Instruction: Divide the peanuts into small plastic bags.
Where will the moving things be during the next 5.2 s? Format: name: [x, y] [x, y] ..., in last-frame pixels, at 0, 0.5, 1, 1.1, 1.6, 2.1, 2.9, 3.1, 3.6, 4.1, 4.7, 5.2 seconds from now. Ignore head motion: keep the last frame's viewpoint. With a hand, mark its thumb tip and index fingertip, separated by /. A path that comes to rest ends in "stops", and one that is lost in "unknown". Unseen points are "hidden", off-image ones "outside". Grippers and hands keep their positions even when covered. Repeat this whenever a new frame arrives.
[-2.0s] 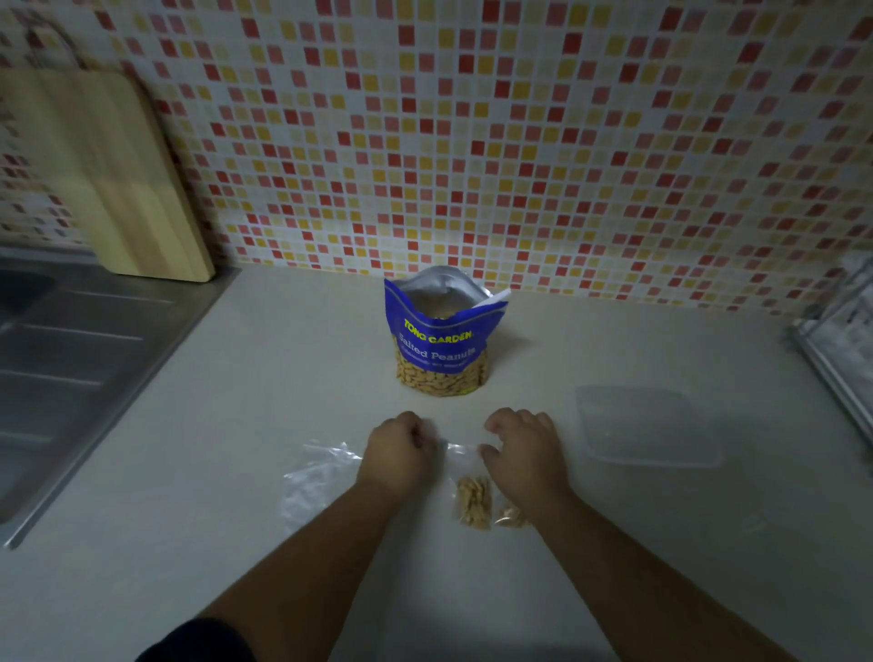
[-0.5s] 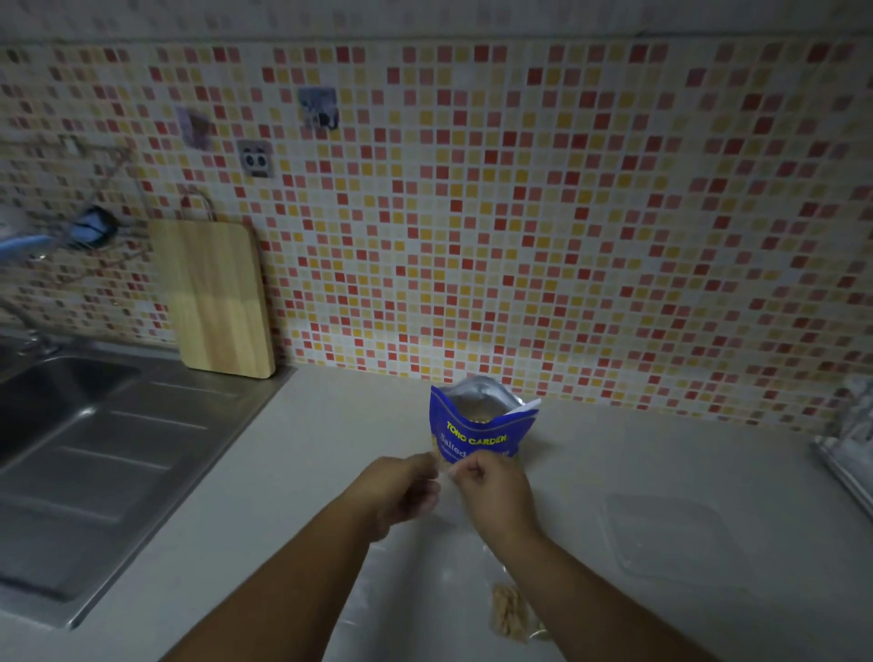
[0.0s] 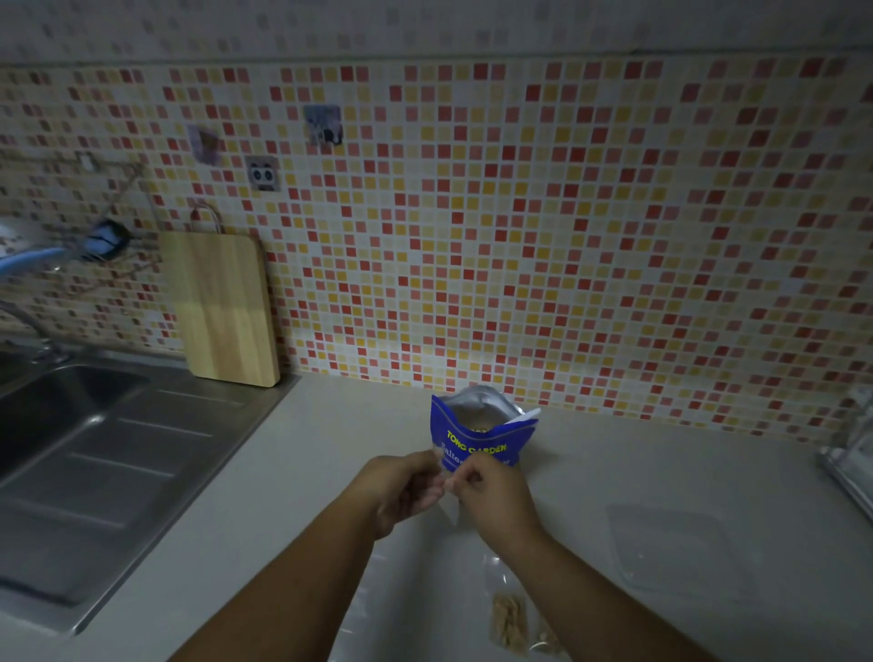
white plastic spoon: [525, 416] [525, 416] [525, 416] [525, 416] [525, 416] [525, 416] [502, 423] [504, 423] [487, 421] [494, 417] [502, 413] [517, 392]
small clear plastic bag: [447, 497] [451, 487] [452, 470] [452, 470] [458, 474] [447, 456] [443, 398] [452, 396] [451, 393] [451, 393] [434, 380] [455, 396]
left hand: [443, 460]/[446, 470] [444, 470]/[449, 476] [452, 458]/[453, 469] [453, 455]/[456, 470] [450, 475]/[451, 484] [478, 481]/[458, 425] [461, 407]/[448, 380] [471, 403]/[456, 381] [471, 403]/[457, 382] [471, 403]/[458, 382] [462, 383]/[444, 374] [467, 415]/[460, 380]
right hand: [449, 479]/[454, 484] [457, 484]/[457, 484] [441, 475]/[445, 480] [445, 478]/[446, 479] [476, 460]/[480, 475] [465, 454]/[468, 469] [524, 420]/[526, 416] [525, 417]/[527, 404] [499, 419]/[503, 402] [491, 419]/[500, 419] [544, 416]/[545, 424] [567, 398]/[569, 386]

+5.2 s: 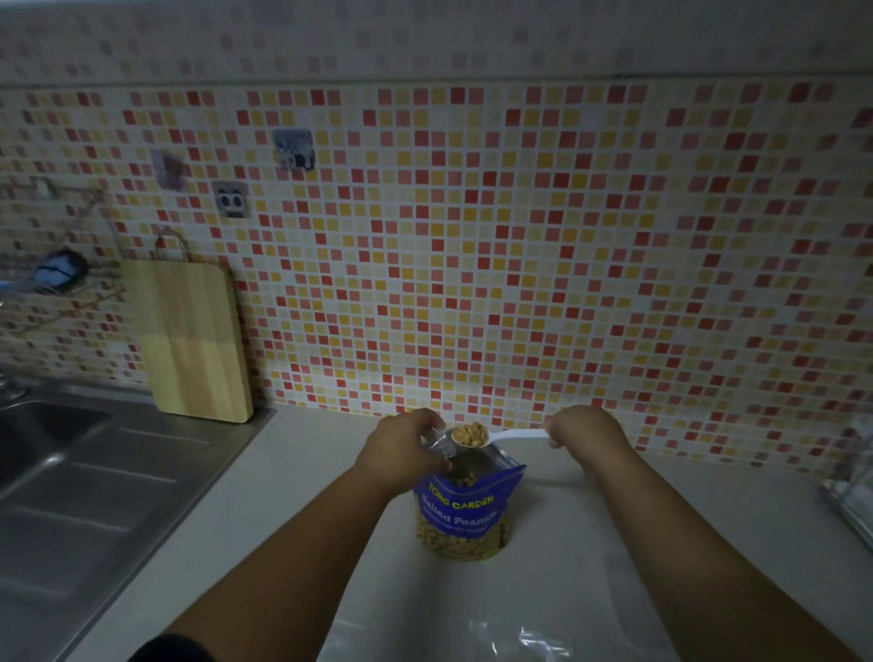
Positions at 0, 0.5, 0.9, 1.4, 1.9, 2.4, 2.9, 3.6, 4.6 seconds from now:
white plastic spoon: [505, 434] [479, 425] [472, 382] [468, 474] [476, 460] [502, 444] [503, 428] [480, 360] hidden
small clear plastic bag: [436, 442] [459, 441] [436, 424] [416, 443] [414, 438] [425, 434] [455, 442] [435, 421] [442, 454]
left hand: [450, 464]/[442, 424] [473, 458]/[459, 421] [462, 430]/[441, 405] [452, 440]/[427, 418] [444, 437]/[426, 418] [441, 450]/[429, 414] [464, 455]/[456, 412] [459, 414]/[436, 391] [472, 430]/[446, 395]
right hand: [558, 441]/[560, 426] [508, 404]/[500, 411] [507, 358]/[497, 351] [484, 462]/[483, 452] [517, 447]/[520, 465] [553, 451]/[554, 455] [547, 426]/[549, 429] [515, 325]/[507, 325] [463, 412]/[461, 423]

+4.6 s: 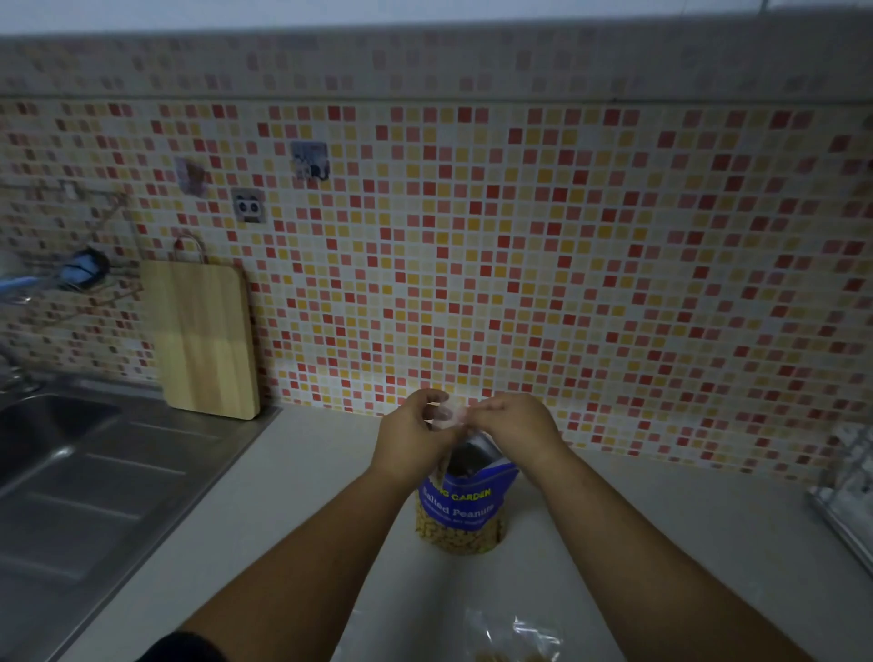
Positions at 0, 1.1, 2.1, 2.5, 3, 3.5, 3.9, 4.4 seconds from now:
small clear plastic bag: [445, 431] outside [435, 642] stops
small clear plastic bag: [339, 628] [339, 628] outside [334, 640] [410, 511] [433, 521] [451, 456] [442, 450]
left hand: [471, 425]/[447, 392] [428, 619]/[433, 628] [336, 618]/[332, 598] [340, 619]/[342, 597] [409, 507]/[411, 510] [448, 512]/[448, 501] [478, 487]/[457, 413] [467, 465]/[454, 432]
right hand: [463, 408]/[461, 418] [473, 617]/[468, 631] [437, 583]/[439, 587] [399, 603]/[401, 585] [425, 501]/[420, 504] [458, 485]/[448, 490] [480, 448]/[480, 454] [483, 424]/[484, 439]

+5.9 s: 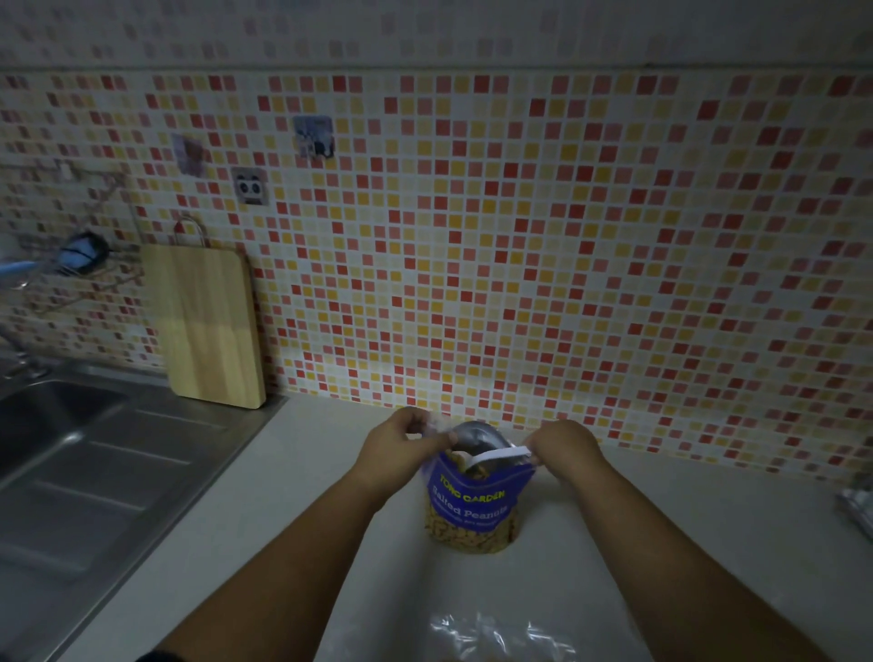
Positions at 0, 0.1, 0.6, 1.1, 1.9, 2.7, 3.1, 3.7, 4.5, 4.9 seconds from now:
white plastic spoon: [495, 455] [501, 453] [518, 428] [506, 419] [486, 458] [500, 451] [517, 425] [492, 403] [491, 464] [503, 462]
small clear plastic bag: [430, 433] [423, 424] [436, 438] [467, 438] [419, 428] [418, 428] [437, 435] [463, 424] [431, 427] [458, 458]
left hand: [452, 432]/[437, 425] [444, 425]/[428, 418] [454, 454]/[435, 413] [482, 452]/[462, 410] [449, 423]/[425, 402] [443, 424]/[423, 404] [451, 443]/[432, 409] [483, 434]/[461, 397] [452, 407]/[429, 393] [480, 418]/[454, 409]
right hand: [539, 457]/[538, 463] [548, 457]/[549, 456] [574, 425]/[570, 423] [550, 399]/[547, 405] [503, 449]/[504, 427] [550, 454]/[552, 448] [572, 430]/[562, 447] [528, 378]/[526, 391] [504, 433]/[501, 422] [467, 435]/[467, 429]

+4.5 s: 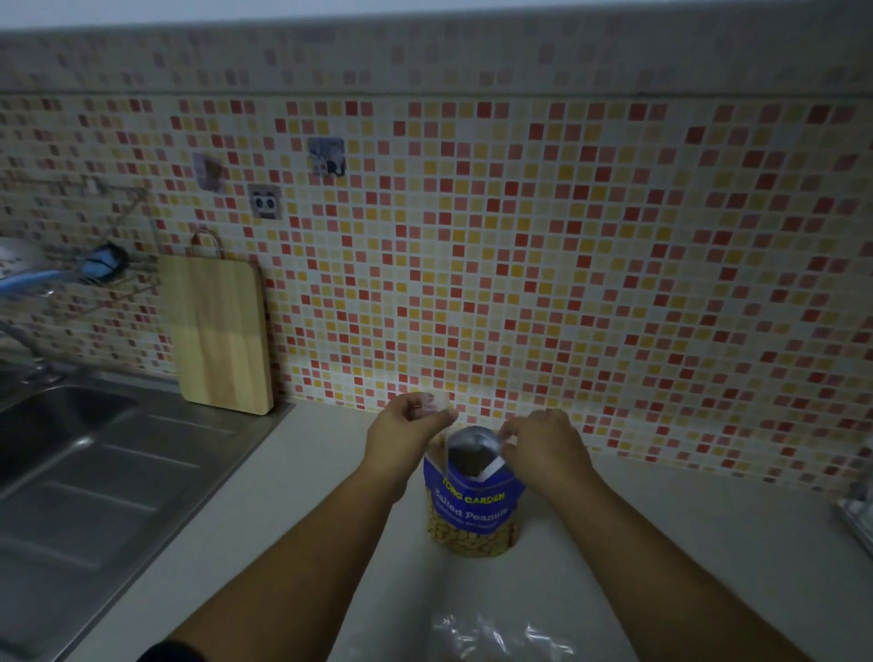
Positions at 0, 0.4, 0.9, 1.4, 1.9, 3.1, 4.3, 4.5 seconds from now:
white plastic spoon: [491, 468] [504, 467] [520, 465] stops
small clear plastic bag: [434, 430] [460, 458] [514, 547] outside outside outside hidden hidden
small clear plastic bag: hidden hidden hidden outside outside outside [394, 622] [393, 622]
left hand: [454, 411]/[432, 399] [480, 421]/[456, 414] [494, 508]/[497, 516] [565, 649]/[568, 656] [569, 657]/[560, 642] [334, 635]/[346, 618] [405, 596]/[395, 583] [409, 601]/[406, 583]
right hand: [503, 437]/[501, 427] [468, 437]/[468, 432] [529, 519]/[529, 529] outside outside [376, 638]/[385, 614] [414, 563]/[408, 572] [416, 572]/[415, 572]

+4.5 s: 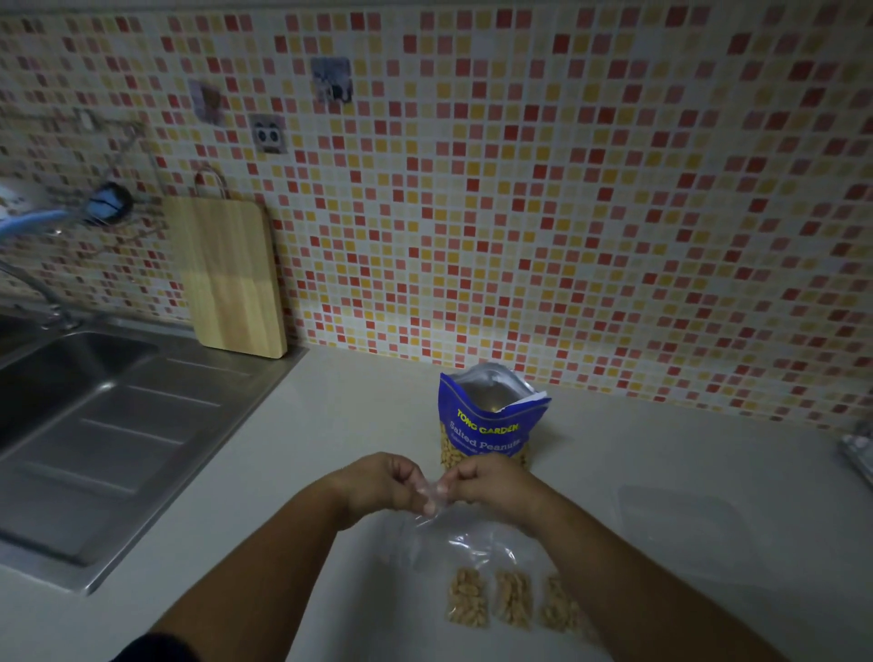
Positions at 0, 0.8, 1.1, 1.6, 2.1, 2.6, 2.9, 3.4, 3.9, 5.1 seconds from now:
white plastic spoon: [532, 397] [532, 397] [532, 397] [532, 397] [532, 397] [532, 397] [532, 397] [505, 412] [493, 402] [501, 400]
small clear plastic bag: [416, 530] [440, 446] [445, 432] [455, 414] [454, 422] [455, 417] [449, 409] [448, 380] stops
left hand: [429, 516]/[426, 500] [456, 462]/[448, 417] [457, 451]/[451, 404] [453, 401]/[455, 406] [444, 409]/[449, 416] [474, 442]/[467, 386] [469, 425]/[459, 385] [464, 393]/[452, 358] [470, 394]/[465, 369] [466, 396]/[461, 368]
right hand: [435, 490]/[434, 490] [450, 448]/[453, 459] [449, 422]/[448, 431] [450, 392]/[450, 398] [449, 405]/[451, 415] [463, 394]/[454, 400] [458, 399]/[451, 399] [530, 400]/[532, 387] [508, 396]/[514, 370] [531, 392]/[528, 399]

